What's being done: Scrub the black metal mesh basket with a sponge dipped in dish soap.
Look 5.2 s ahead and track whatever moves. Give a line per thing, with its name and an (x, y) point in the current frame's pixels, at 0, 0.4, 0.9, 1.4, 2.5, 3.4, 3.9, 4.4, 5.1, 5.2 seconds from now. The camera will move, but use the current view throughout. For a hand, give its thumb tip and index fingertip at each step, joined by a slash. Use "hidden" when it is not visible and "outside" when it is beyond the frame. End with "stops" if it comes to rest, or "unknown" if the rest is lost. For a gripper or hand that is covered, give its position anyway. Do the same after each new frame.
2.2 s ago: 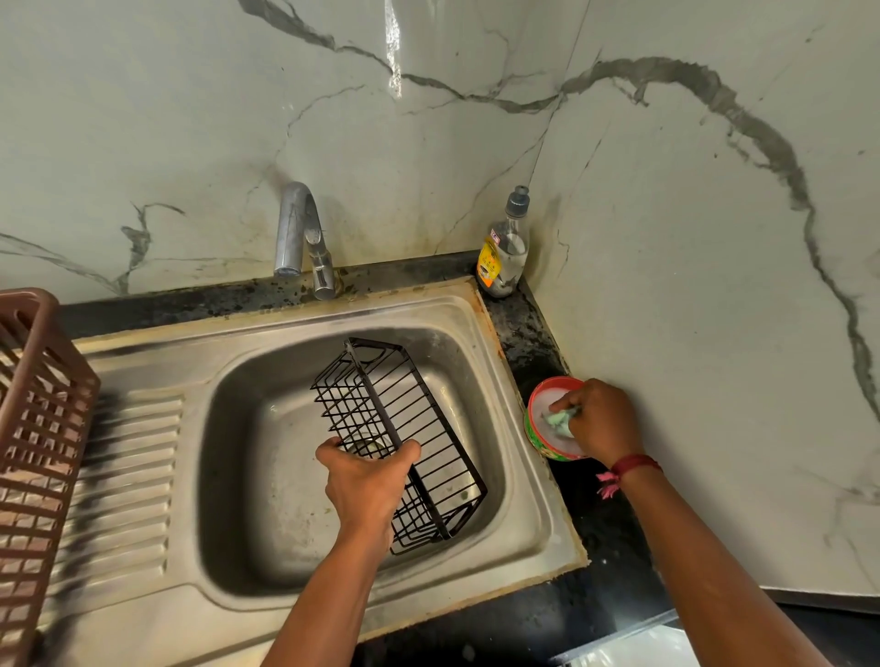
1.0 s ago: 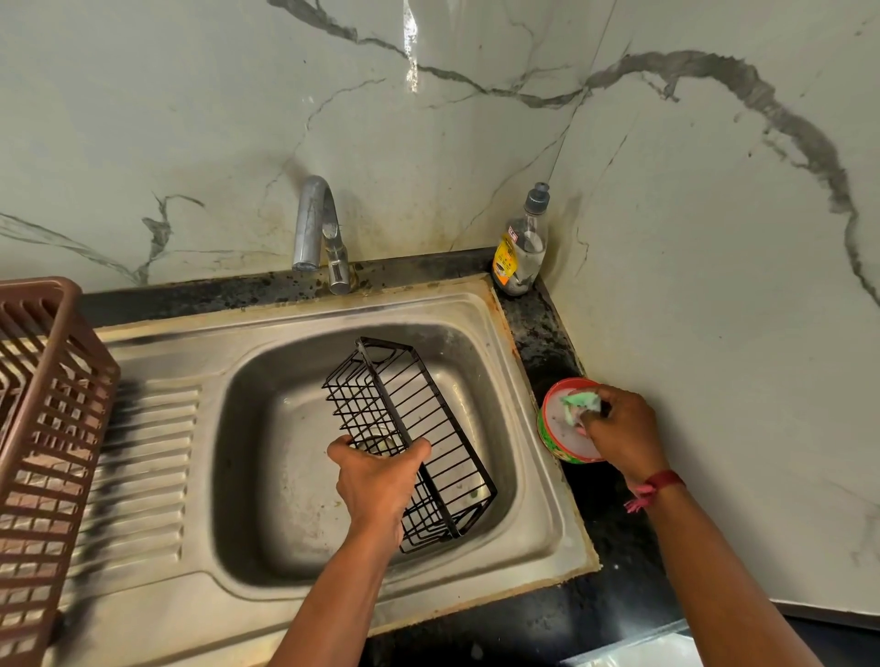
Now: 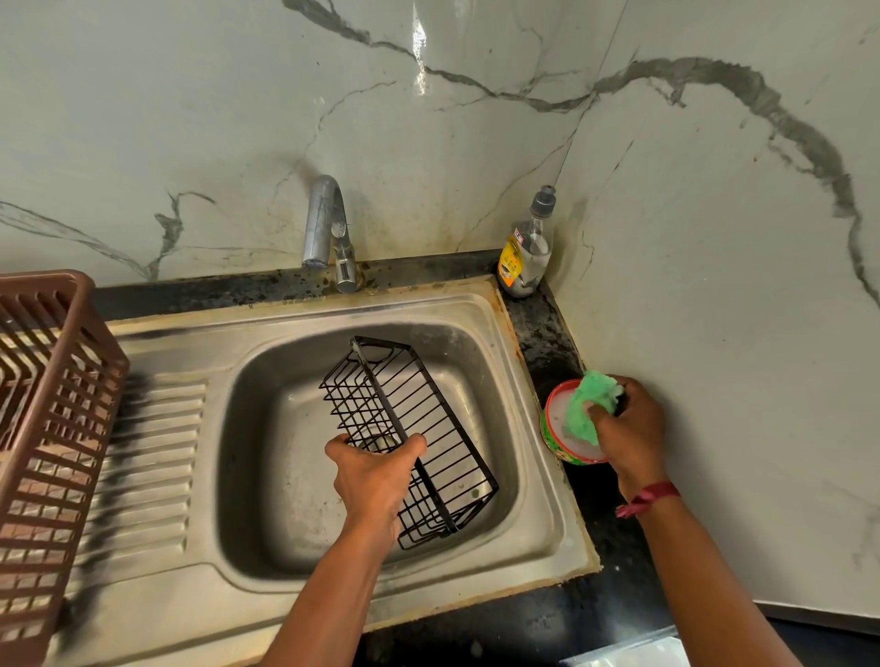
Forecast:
black wire mesh basket: (408, 439) (408, 436) (378, 425) (383, 419) (394, 412) (382, 419) (375, 418) (382, 405) (373, 409) (370, 410)
green sponge: (591, 404) (582, 400) (408, 361) (370, 335) (318, 357) (302, 375) (310, 345) (304, 337) stops
left hand: (422, 439)/(359, 433) (414, 440)/(352, 434) (378, 455)/(337, 431) (378, 451)/(304, 415) (374, 453)/(316, 412) (354, 460)/(304, 406) (337, 435)/(320, 395) (337, 439)/(335, 416) (329, 439)/(327, 401) (330, 432)/(325, 405)
right hand: (588, 406)/(593, 382) (597, 404)/(589, 378) (406, 351)/(416, 343) (363, 344)/(375, 341) (320, 360)/(317, 352) (314, 374)/(300, 360) (318, 367)/(305, 353) (309, 351)/(314, 333) (312, 357)/(306, 354) (315, 356)/(307, 352)

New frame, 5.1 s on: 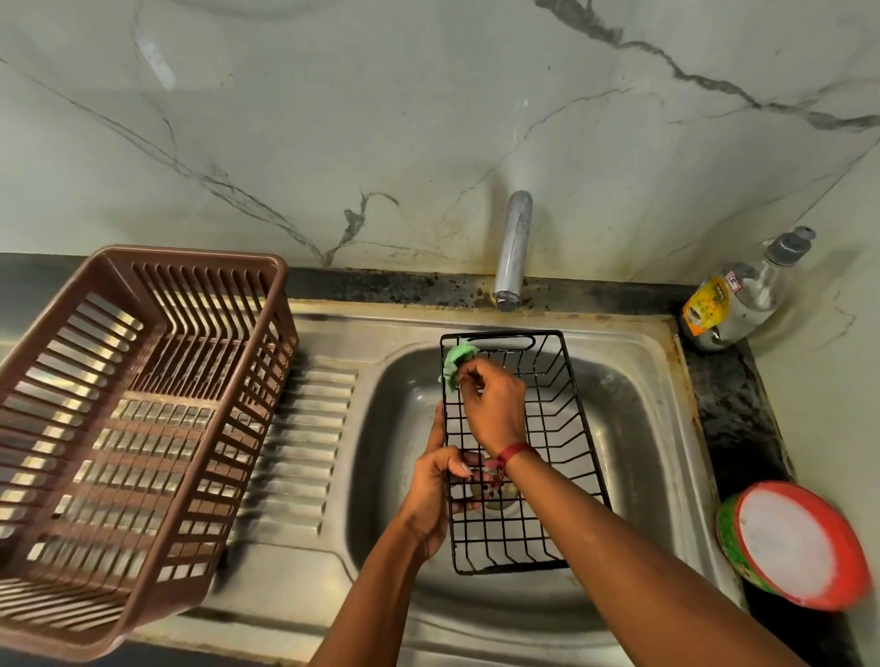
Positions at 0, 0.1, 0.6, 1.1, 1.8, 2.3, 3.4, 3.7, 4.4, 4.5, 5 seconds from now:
black wire mesh basket: (520, 451) (516, 451) (523, 454) (519, 452) (517, 454) (516, 451) (495, 433) (491, 425) (489, 420) (487, 417) (490, 407)
green sponge: (457, 362) (456, 361) (463, 355) (455, 367) (459, 366) (455, 379) (435, 426) (436, 444) (439, 485) (439, 493) (461, 506)
left hand: (475, 478)/(466, 423) (479, 472)/(464, 427) (479, 465)/(465, 421) (478, 460)/(462, 433) (471, 448)/(464, 426) (458, 450)/(475, 419) (431, 435)/(454, 433) (437, 414)/(450, 422) (439, 425)/(442, 402) (437, 423)/(438, 398) (440, 417)/(450, 374)
right hand: (463, 377)/(458, 372) (466, 376)/(459, 371) (458, 373)/(459, 372) (455, 389)/(451, 364) (456, 392)/(459, 356) (473, 399)/(454, 378) (450, 438)/(434, 430) (455, 455)/(430, 446) (462, 486)/(439, 492) (466, 490)/(441, 501) (478, 487)/(456, 507)

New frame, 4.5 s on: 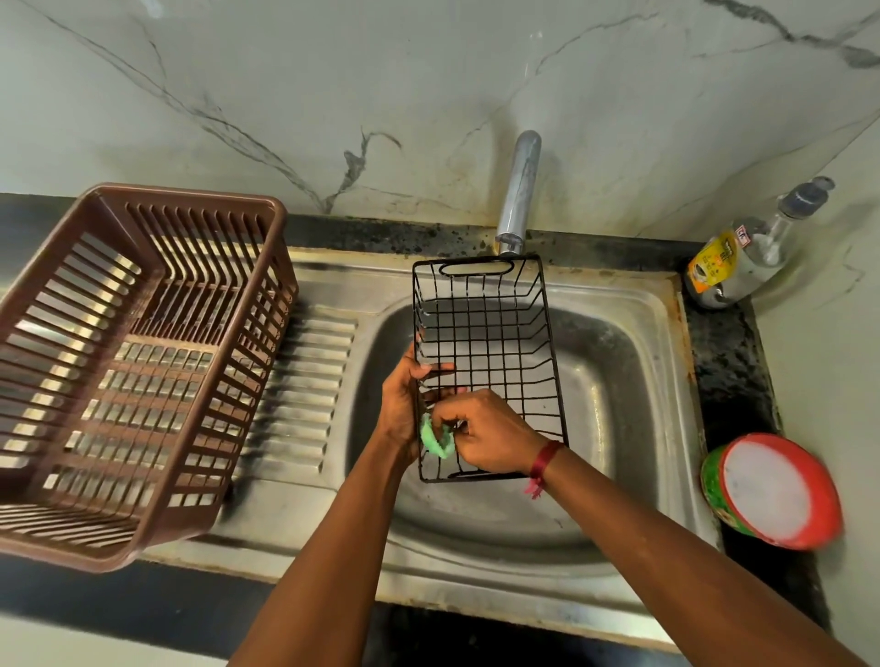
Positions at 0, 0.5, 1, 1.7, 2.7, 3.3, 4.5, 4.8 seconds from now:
black wire mesh basket: (485, 366) (489, 355) (477, 360) (480, 363) (467, 363) (460, 370) (478, 401) (479, 396)
green sponge: (436, 436) (457, 449) (464, 423) (494, 443) (486, 451) (502, 423) (506, 336) (487, 364)
left hand: (435, 370)/(437, 348) (438, 364)/(450, 321) (432, 375)/(420, 327) (438, 373)/(414, 326) (435, 372)/(402, 326) (439, 379)/(394, 335) (484, 390)/(417, 340) (483, 381)/(417, 337)
right hand: (462, 434)/(438, 443) (474, 432)/(452, 450) (486, 412)/(457, 418) (517, 427)/(500, 430) (518, 441)/(476, 444) (528, 416)/(493, 409) (514, 365)/(510, 362) (497, 398)/(486, 389)

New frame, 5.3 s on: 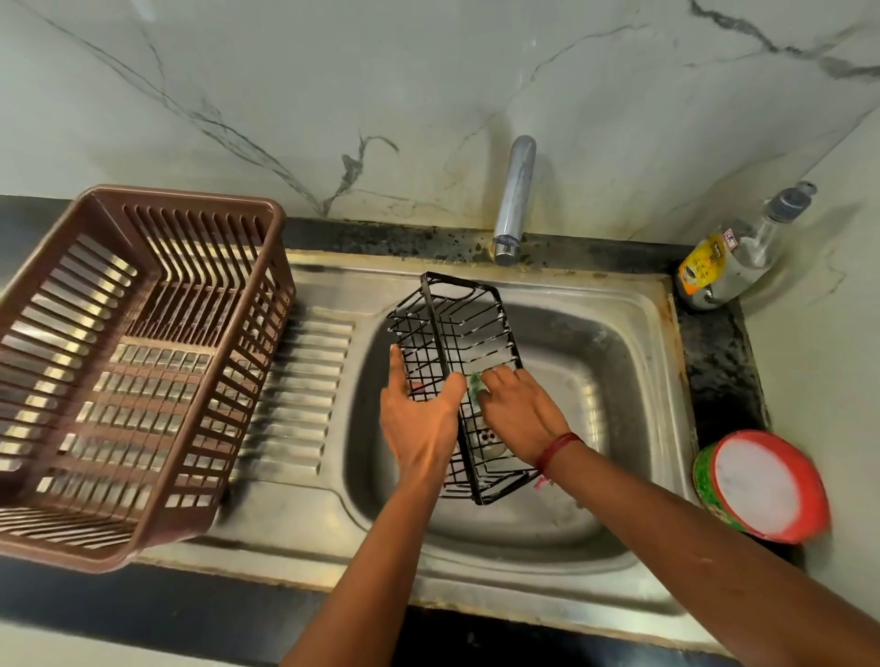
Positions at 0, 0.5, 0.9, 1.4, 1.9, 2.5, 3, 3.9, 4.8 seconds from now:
black wire mesh basket: (465, 386) (468, 388) (464, 380) (471, 385) (502, 399) (498, 401) (494, 391) (478, 376) (466, 391)
green sponge: (477, 388) (479, 413) (489, 436) (499, 439) (496, 318) (485, 342) (484, 363) (467, 437) (481, 453)
left hand: (459, 374)/(393, 341) (466, 377)/(399, 340) (464, 373)/(395, 337) (456, 377)/(393, 347) (471, 402)/(434, 368) (462, 406)/(435, 370) (456, 399)/(434, 365) (444, 394)/(426, 364) (435, 389)/(413, 382)
right hand: (499, 409)/(489, 400) (506, 425)/(499, 426) (524, 433)/(509, 433) (520, 427)/(491, 426) (495, 350)/(499, 325) (499, 380)/(480, 342) (495, 399)/(472, 362) (476, 440)/(462, 435) (492, 447)/(478, 441)

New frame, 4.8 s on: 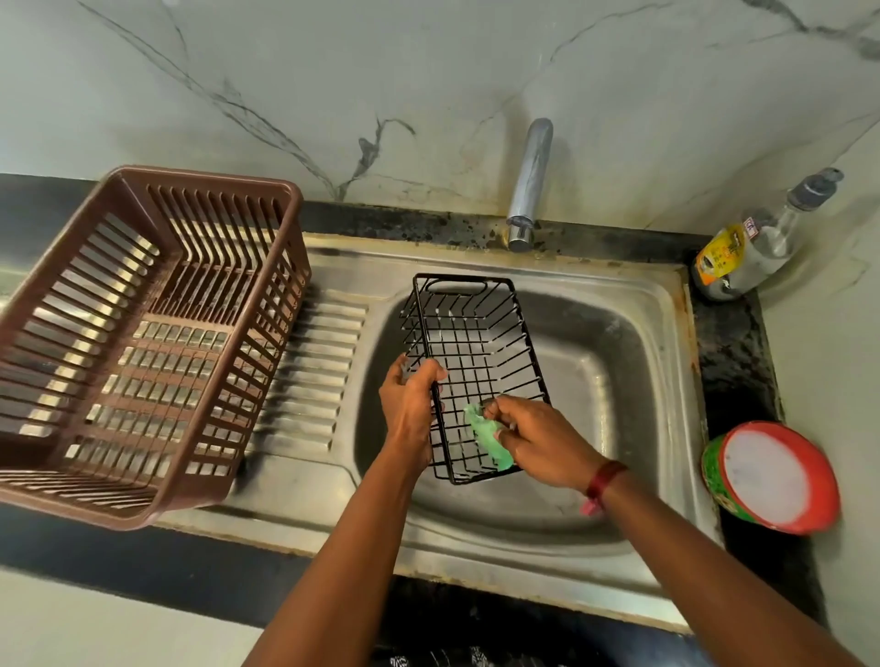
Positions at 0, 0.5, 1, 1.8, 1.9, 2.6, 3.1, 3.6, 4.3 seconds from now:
black wire mesh basket: (476, 374) (496, 412) (510, 405) (490, 390) (490, 390) (486, 386) (495, 392) (482, 382) (466, 380)
green sponge: (488, 435) (478, 376) (494, 349) (543, 323) (516, 330) (504, 368) (506, 382) (548, 364) (548, 366)
left hand: (445, 371)/(423, 365) (438, 367)/(478, 395) (468, 414)/(456, 394) (470, 400)/(458, 398) (475, 394)/(461, 399) (473, 387)/(464, 395) (475, 382)/(467, 394) (451, 392)/(451, 394) (411, 372)/(439, 389)
right hand: (499, 430)/(485, 424) (486, 376)/(474, 367) (502, 342)/(486, 330) (554, 340)/(547, 320) (533, 361)/(515, 328) (523, 419)/(503, 375) (528, 414)/(496, 383) (583, 384)/(559, 348) (549, 348)/(531, 340)

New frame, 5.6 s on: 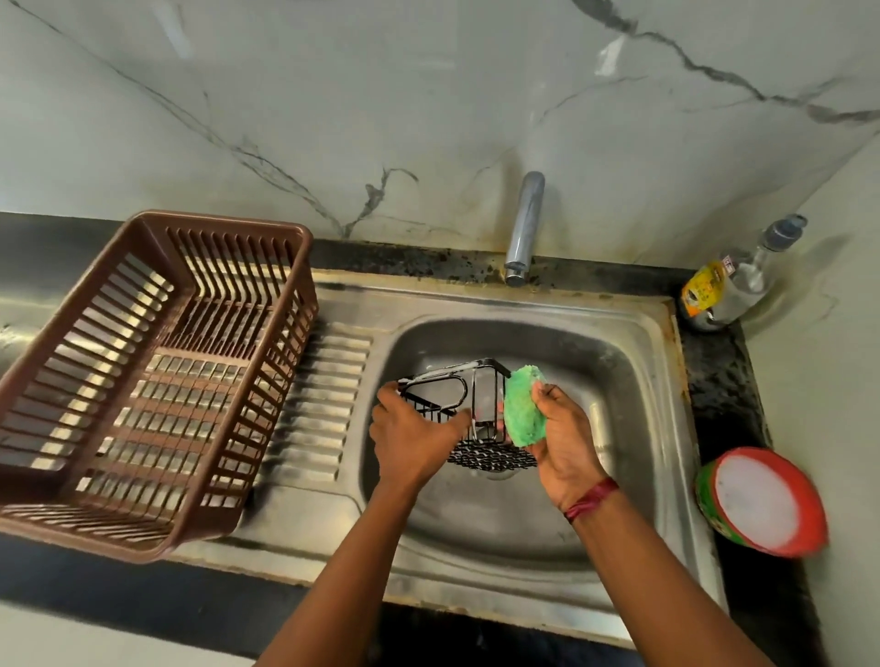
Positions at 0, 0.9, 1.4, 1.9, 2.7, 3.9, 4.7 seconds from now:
black wire mesh basket: (467, 414) (470, 406) (459, 394) (453, 401) (449, 407) (492, 405) (497, 410)
green sponge: (523, 406) (588, 401) (527, 365) (498, 384) (448, 397) (607, 401) (592, 389)
left hand: (472, 409)/(397, 388) (456, 388)/(393, 372) (448, 385)/(392, 372) (427, 387)/(378, 382) (442, 395)/(379, 395) (411, 397)/(426, 409) (404, 438)/(413, 424)
right hand: (531, 385)/(517, 383) (584, 406)/(589, 401) (538, 388)/(534, 359) (537, 425)/(503, 386) (482, 436)/(462, 388) (609, 376)/(591, 371) (596, 354)/(578, 346)

